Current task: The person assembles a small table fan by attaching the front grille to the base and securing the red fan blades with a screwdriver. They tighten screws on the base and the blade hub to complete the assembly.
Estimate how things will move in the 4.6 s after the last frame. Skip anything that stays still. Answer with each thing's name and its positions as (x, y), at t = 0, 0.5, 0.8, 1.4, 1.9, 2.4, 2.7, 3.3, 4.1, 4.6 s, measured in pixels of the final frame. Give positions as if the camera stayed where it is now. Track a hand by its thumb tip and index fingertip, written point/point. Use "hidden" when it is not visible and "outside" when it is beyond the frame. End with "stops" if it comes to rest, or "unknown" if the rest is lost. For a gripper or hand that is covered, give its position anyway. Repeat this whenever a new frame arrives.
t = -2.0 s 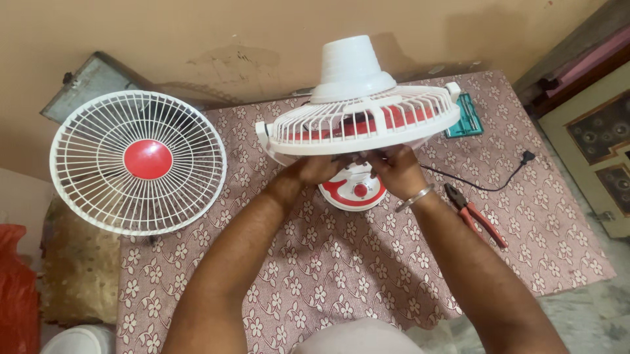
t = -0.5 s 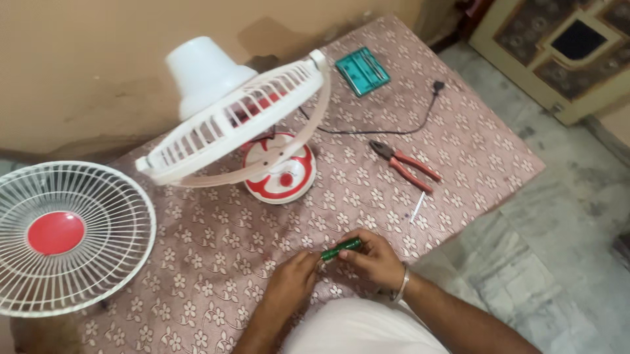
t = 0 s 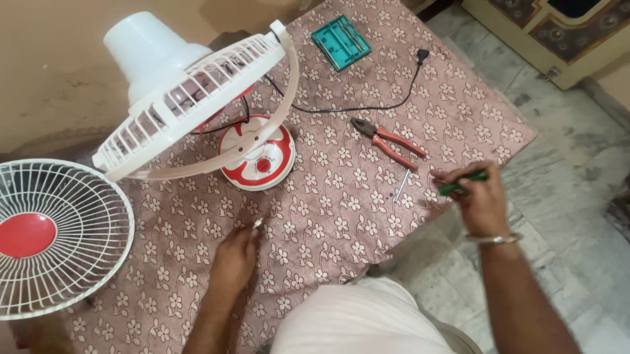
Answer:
green screwdriver handle: (463, 182) (425, 179) (406, 177) (368, 205) (332, 231) (314, 242) (314, 246) (303, 267) (297, 275) (306, 262)
metal screwdriver shaft: (258, 223) (290, 192) stops
metal screwdriver shaft: (402, 186) (402, 186) (370, 202) (308, 235) (258, 261) (272, 266) (273, 264) (272, 273) (265, 256) (272, 251)
red-handled pliers: (387, 142) (386, 136) (375, 148) stops
left hand: (259, 234)/(260, 222) (287, 225)/(279, 199) (272, 274)/(265, 254) (279, 270)/(284, 257) (238, 275)/(247, 267) (246, 279)/(254, 270) (242, 280)/(248, 271) (246, 279)/(256, 274) (250, 251)/(267, 249) (252, 245)/(269, 244)
right hand: (449, 174)/(449, 167) (421, 145)/(428, 145) (397, 184)/(405, 170) (293, 273)/(289, 263) (335, 211)/(323, 218) (325, 231)/(313, 236) (319, 244)/(309, 243) (307, 267)/(305, 264) (293, 277)/(293, 269) (301, 267)/(297, 253)

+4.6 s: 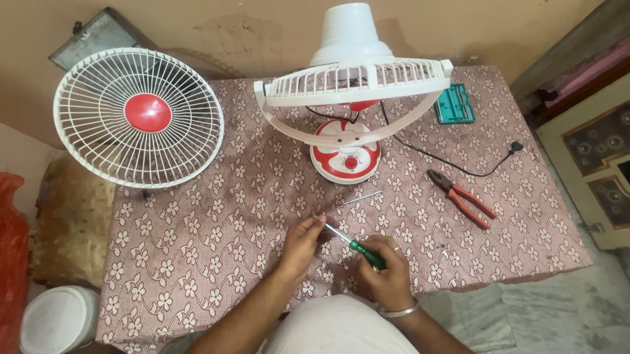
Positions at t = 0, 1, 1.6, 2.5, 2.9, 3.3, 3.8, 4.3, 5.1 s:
white and red table fan: (352, 90) (356, 94) (379, 110) (381, 101) (383, 103) (385, 101) (379, 96) (379, 95) (379, 90)
green screwdriver handle: (367, 255) (393, 195) hidden hidden hidden hidden hidden hidden hidden
left hand: (322, 218)/(334, 225) (330, 162)/(300, 141) (338, 143)/(330, 128) (339, 140)/(334, 128) stops
right hand: (360, 257)/(363, 243) (381, 194)/(383, 187) (369, 130)/(370, 115) (361, 116)/(363, 105) (360, 114)/(362, 103) (359, 121)/(361, 112) (354, 132)/(358, 125) (352, 132)/(356, 126) (372, 145)/(372, 138)

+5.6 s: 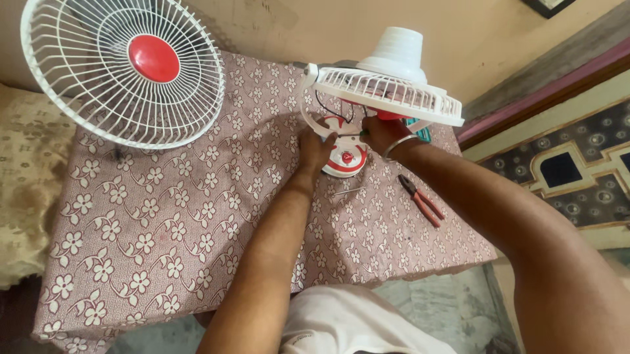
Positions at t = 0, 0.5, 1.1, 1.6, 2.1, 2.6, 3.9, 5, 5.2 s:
white and red table fan: (380, 100) (379, 99) (379, 99) (378, 102) (378, 105) (367, 100) (350, 153) stops
green screwdriver handle: hidden hidden hidden hidden hidden (396, 163) (392, 215) (384, 242) (388, 242)
metal screwdriver shaft: (348, 135) hidden hidden (344, 133) (344, 135) (392, 143) hidden hidden (365, 230)
left hand: (334, 134)/(326, 120) (335, 133)/(327, 118) (334, 132)/(326, 117) (333, 135)/(325, 120) (332, 135)/(325, 122) (327, 135)/(320, 121) (321, 209)/(315, 211) (311, 173)/(296, 180) (318, 172)/(293, 167)
right hand: (362, 139)/(365, 133) (356, 137)/(365, 133) (362, 137)/(360, 134) (363, 132)/(363, 129) (356, 139)/(360, 135) (388, 160)/(388, 165) (378, 210)/(369, 206) (390, 242)/(383, 251) (391, 244)/(382, 244)

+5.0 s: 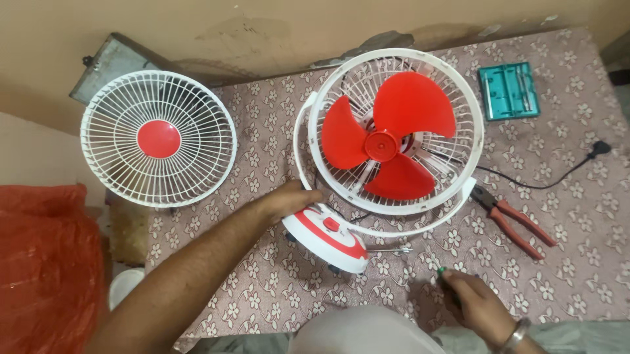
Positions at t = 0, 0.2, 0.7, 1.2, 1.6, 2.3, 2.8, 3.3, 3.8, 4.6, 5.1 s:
green screwdriver handle: (443, 274) (444, 278) hidden hidden hidden hidden hidden hidden (351, 210) (358, 209) (356, 214)
metal screwdriver shaft: hidden (408, 260) (361, 200) (346, 204) (346, 205) (348, 201) (352, 195) (336, 206) (335, 188) (335, 187) (329, 197)
left hand: (324, 198)/(320, 203) (325, 200)/(312, 190) (306, 237)/(266, 213) (348, 252)/(319, 185) (347, 254)/(326, 196) (335, 272)/(333, 203) (335, 254)/(324, 209) (288, 228)/(285, 193) (295, 246)/(322, 223) (300, 239)/(319, 219) (300, 237)/(318, 217)
right hand: (448, 277)/(444, 285) (444, 283)/(438, 278) (395, 200)/(375, 184) (380, 202)/(362, 187) (378, 202)/(361, 187) (375, 199)/(360, 186) (385, 199)/(374, 181) (353, 216)/(360, 214) (342, 231)/(334, 212) (353, 221)/(356, 209) (354, 226)/(357, 218)

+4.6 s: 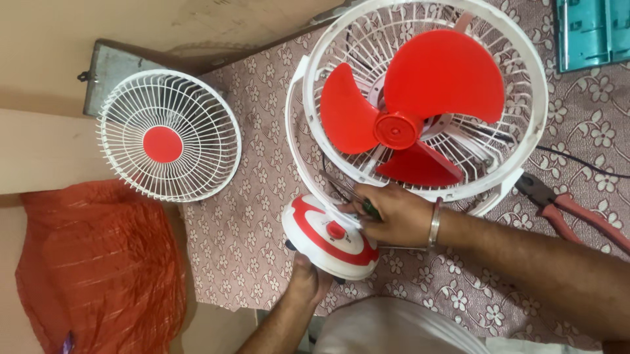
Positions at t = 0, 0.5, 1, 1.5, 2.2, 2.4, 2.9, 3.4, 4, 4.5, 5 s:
white and red table fan: (398, 140) (404, 143) (405, 146) (417, 140) (393, 159) (372, 173) (364, 191) (368, 193) (376, 193) stops
green screwdriver handle: (370, 209) (369, 213) (375, 211) (379, 233) hidden hidden hidden (415, 284) (421, 264) (436, 224) (390, 207)
metal screwdriver shaft: (340, 184) (334, 195) (341, 190) (354, 204) (386, 282) (379, 294) (387, 301) (383, 280) (379, 252) (376, 229) (370, 251)
left hand: (297, 260)/(328, 215) (298, 257)/(327, 213) (321, 256)/(290, 202) (339, 220)/(331, 187) (352, 264)/(340, 249) (358, 292)/(338, 265) (333, 308)/(350, 268) (329, 309)/(352, 274) (342, 301)/(358, 277) stops
right hand: (364, 225)/(367, 211) (368, 228)/(370, 220) (370, 229)/(372, 217) (384, 287)/(375, 231) (420, 321)/(405, 276) (415, 338)/(394, 288) (435, 348)/(397, 296) (414, 305)/(414, 287) (426, 272)/(416, 269) (438, 241)/(423, 211) (394, 214)/(388, 200)

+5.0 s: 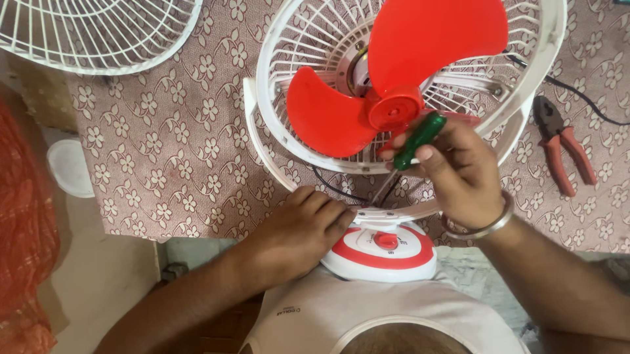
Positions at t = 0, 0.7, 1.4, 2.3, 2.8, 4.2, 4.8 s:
green screwdriver handle: (419, 141) (414, 143) (406, 140) (385, 133) (383, 121) (391, 125) (383, 127)
metal screwdriver shaft: (383, 188) (376, 193) (376, 191) (369, 190) (367, 190) (366, 191) (370, 182)
left hand: (328, 239)/(347, 210) (330, 238)/(349, 209) (322, 250)/(348, 213) (405, 127)/(372, 118) (402, 118)/(367, 128) (404, 136)/(367, 147) (397, 134)/(368, 159)
right hand: (424, 151)/(417, 132) (417, 150)/(408, 137) (406, 149)/(399, 136) (382, 149)/(377, 136) (377, 153)/(373, 145) (381, 178)/(371, 170) (404, 168)/(402, 160)

